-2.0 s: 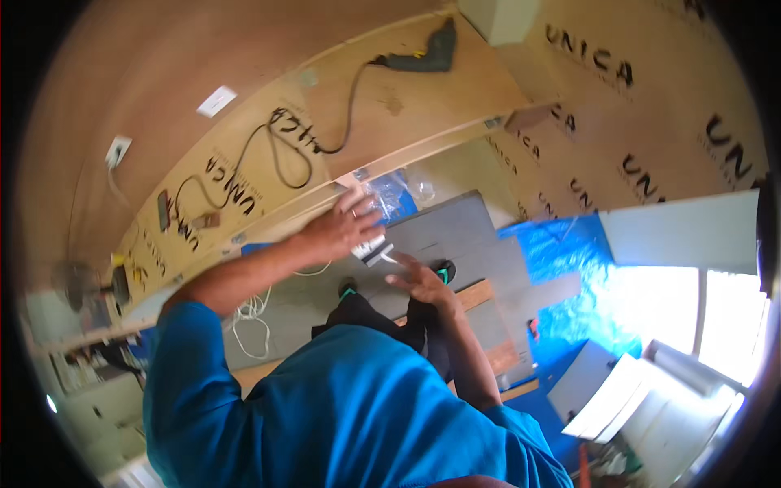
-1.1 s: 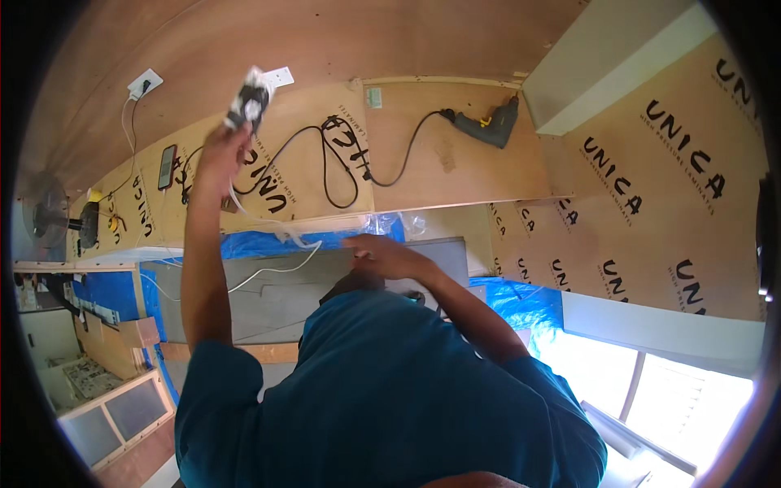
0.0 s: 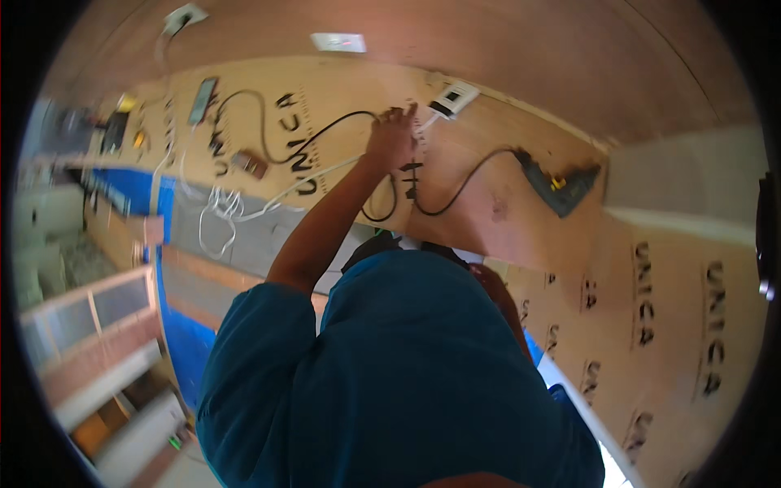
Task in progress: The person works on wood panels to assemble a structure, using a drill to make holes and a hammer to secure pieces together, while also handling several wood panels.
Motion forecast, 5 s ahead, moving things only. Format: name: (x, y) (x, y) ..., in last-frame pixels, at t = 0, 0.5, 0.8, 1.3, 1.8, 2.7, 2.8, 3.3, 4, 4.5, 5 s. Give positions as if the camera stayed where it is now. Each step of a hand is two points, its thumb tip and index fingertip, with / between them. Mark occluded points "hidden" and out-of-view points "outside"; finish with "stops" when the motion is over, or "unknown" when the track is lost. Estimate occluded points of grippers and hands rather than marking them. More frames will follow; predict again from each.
grey and yellow electric drill: (559, 193) (559, 193) (559, 193) (559, 193) (559, 193) (582, 190) (558, 184) (442, 156) (411, 172) (376, 93) (532, 171)
black drill power cord with plug: (336, 121) (336, 121) (336, 121) (336, 121) (336, 121) (336, 121) (336, 121) (336, 121) (336, 121) (378, 203) (355, 163)
left hand: (416, 141)/(415, 105) (365, 262)/(363, 259) (369, 268)/(368, 264) (338, 238)/(334, 239) (474, 217)/(486, 205) (554, 205)/(554, 189) (525, 202)/(526, 195) (414, 173)/(433, 174) (389, 193)/(399, 184) (358, 126)/(379, 118) (523, 181)/(527, 181)
right hand: (474, 270)/(468, 267) (494, 252)/(491, 253) (495, 263)/(492, 264) (488, 269)/(485, 271) (513, 266)/(505, 261) (559, 252)/(547, 243) (543, 231)/(526, 217) (437, 177)/(452, 148) (474, 175)/(445, 161) (416, 205)/(409, 185) (570, 157)/(558, 156)

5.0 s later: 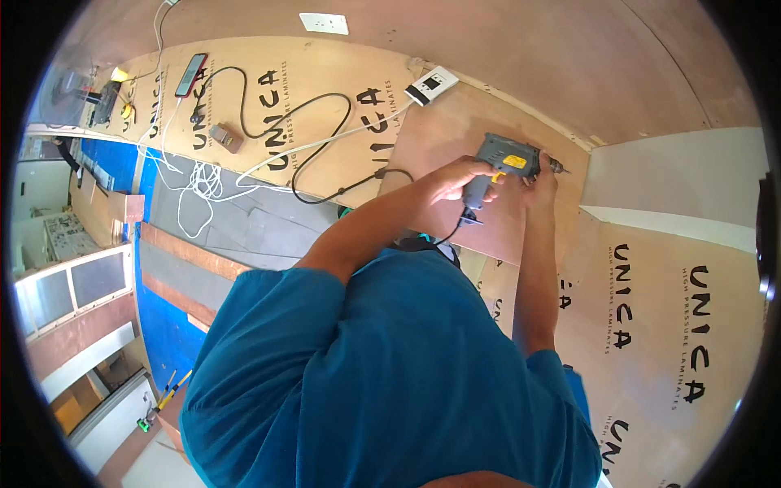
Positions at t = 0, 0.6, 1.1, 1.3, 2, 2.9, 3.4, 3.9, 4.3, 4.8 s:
black drill power cord with plug: (327, 142) (365, 171) (362, 101) (360, 102) (339, 109) (348, 152) (346, 153) (378, 112) (379, 109) (379, 96)
left hand: (497, 169)/(501, 171) (365, 162)/(371, 161) (214, 111)/(203, 118) (230, 75)/(223, 72) (237, 99)/(237, 95) (424, 77)/(414, 74) (414, 73)/(414, 64) (406, 73)/(412, 66) (403, 78)/(408, 70) (409, 61)/(411, 58)
right hand: (548, 151)/(537, 150) (556, 146)/(551, 150) (568, 175)/(577, 181) (530, 166)/(540, 159) (438, 100)/(452, 103) (481, 76)/(443, 57) (474, 71)/(434, 59) (460, 68)/(427, 71) (456, 73)/(424, 77) (451, 58)/(430, 66)

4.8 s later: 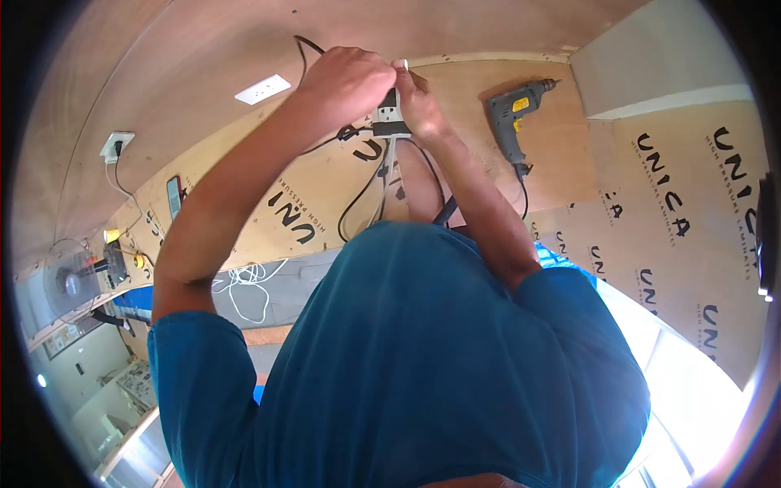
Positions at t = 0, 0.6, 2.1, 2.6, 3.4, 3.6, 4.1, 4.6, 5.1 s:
grey and yellow electric drill: (512, 107) (512, 107) (519, 112) (563, 169) (580, 193) (606, 162) (624, 116) (616, 105) (616, 106)
white extension socket box with cord: (390, 107) (369, 110) (355, 129) stops
black drill power cord with plug: (359, 134) (380, 133) (532, 186) stops
left hand: (365, 88)/(364, 83) (351, 103)/(342, 99) (507, 142)/(502, 134) (559, 208)/(560, 186) (587, 233)/(575, 224) (621, 195)/(610, 190) (642, 145)/(633, 133) (632, 124)/(625, 116) (635, 132)/(627, 120)
right hand: (400, 61)/(384, 76) (380, 81)/(363, 89) (563, 119)/(542, 109) (603, 168)/(584, 158) (614, 193)/(594, 176) (631, 171)/(614, 153) (633, 133)/(621, 114) (612, 124)/(604, 108) (609, 122)/(601, 108)

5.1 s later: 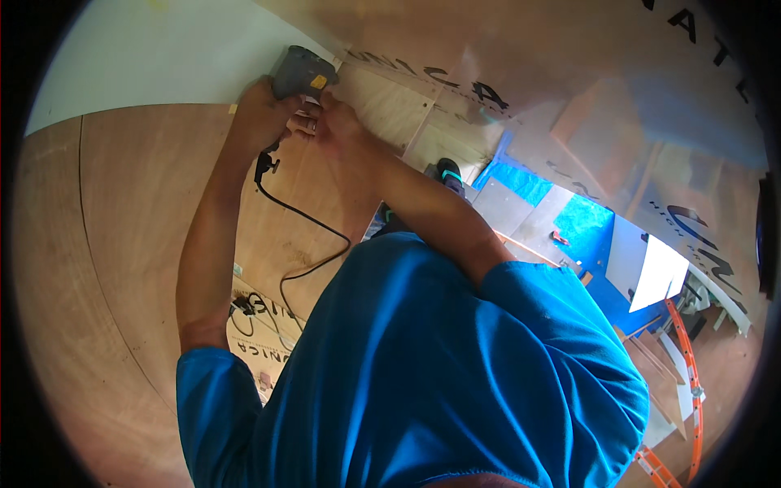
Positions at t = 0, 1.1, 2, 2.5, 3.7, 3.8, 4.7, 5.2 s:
grey and yellow electric drill: (303, 73) (305, 73) (285, 96) (280, 116) (286, 112) (286, 111) (280, 143) (302, 133)
left hand: (307, 97)/(296, 98) (298, 100)/(291, 65) (282, 122)/(273, 86) (272, 143)/(260, 106) (269, 136)/(265, 95) (268, 133)/(267, 91) (286, 164)/(267, 154) (309, 154)/(278, 125)
right hand: (325, 86)/(300, 97) (327, 85)/(296, 98) (314, 99)/(283, 116) (306, 120)/(278, 135) (307, 123)/(280, 135) (307, 122)/(280, 135) (310, 121)/(289, 143) (326, 108)/(309, 138)

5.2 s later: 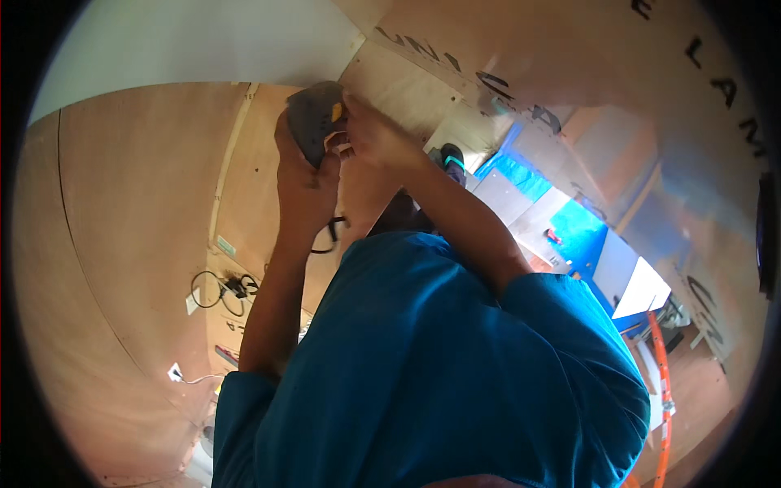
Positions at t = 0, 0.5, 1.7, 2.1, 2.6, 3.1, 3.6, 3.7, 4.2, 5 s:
grey and yellow electric drill: (316, 117) (315, 75) (264, 101) (256, 146) (302, 70) (308, 67) (308, 67) (310, 68) (315, 68) (271, 84)
left hand: (326, 145)/(292, 108) (296, 105)/(290, 72) (253, 153)/(237, 114) (253, 183)/(233, 160) (290, 104)/(275, 82) (292, 95)/(282, 72) (291, 93)/(280, 71) (293, 93)/(282, 70) (305, 104)/(291, 71) (269, 129)/(251, 80)
right hand: (344, 88)/(321, 120) (345, 70)/(346, 57) (313, 48)/(308, 7) (361, 86)/(358, 86) (311, 86)/(298, 52) (318, 82)/(304, 53) (317, 82)/(305, 54) (319, 82)/(306, 54) (323, 82)/(308, 55) (364, 62)/(362, 37)

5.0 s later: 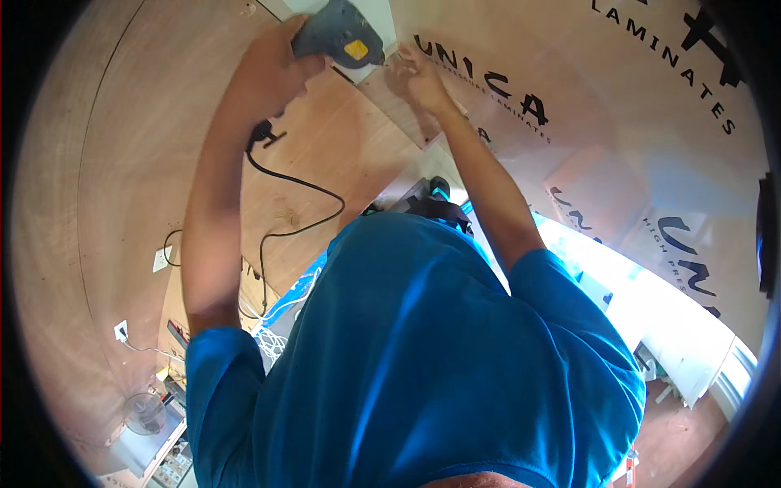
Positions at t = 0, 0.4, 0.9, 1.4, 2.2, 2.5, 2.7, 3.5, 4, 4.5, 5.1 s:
grey and yellow electric drill: (340, 35) (341, 70) (335, 81) (353, 46) (299, 99) (305, 95) (325, 72) (377, 38) (383, 37) (379, 40) (383, 28)
left hand: (328, 64)/(324, 30) (330, 91)/(326, 57) (328, 105)/(316, 71) (339, 64)/(332, 40) (269, 121)/(268, 103) (281, 117)/(277, 100) (309, 96)/(298, 70) (367, 52)/(357, 24) (367, 50)/(365, 19) (371, 55)/(353, 38) (371, 49)/(371, 22)
right hand: (397, 61)/(398, 43) (397, 90)/(397, 67) (413, 112)/(410, 105) (412, 83)/(408, 67) (394, 101)/(384, 103) (394, 101)/(386, 103) (412, 100)/(406, 102) (429, 113)/(421, 116) (426, 112)/(419, 114) (407, 44)/(413, 23) (394, 38)/(391, 18)

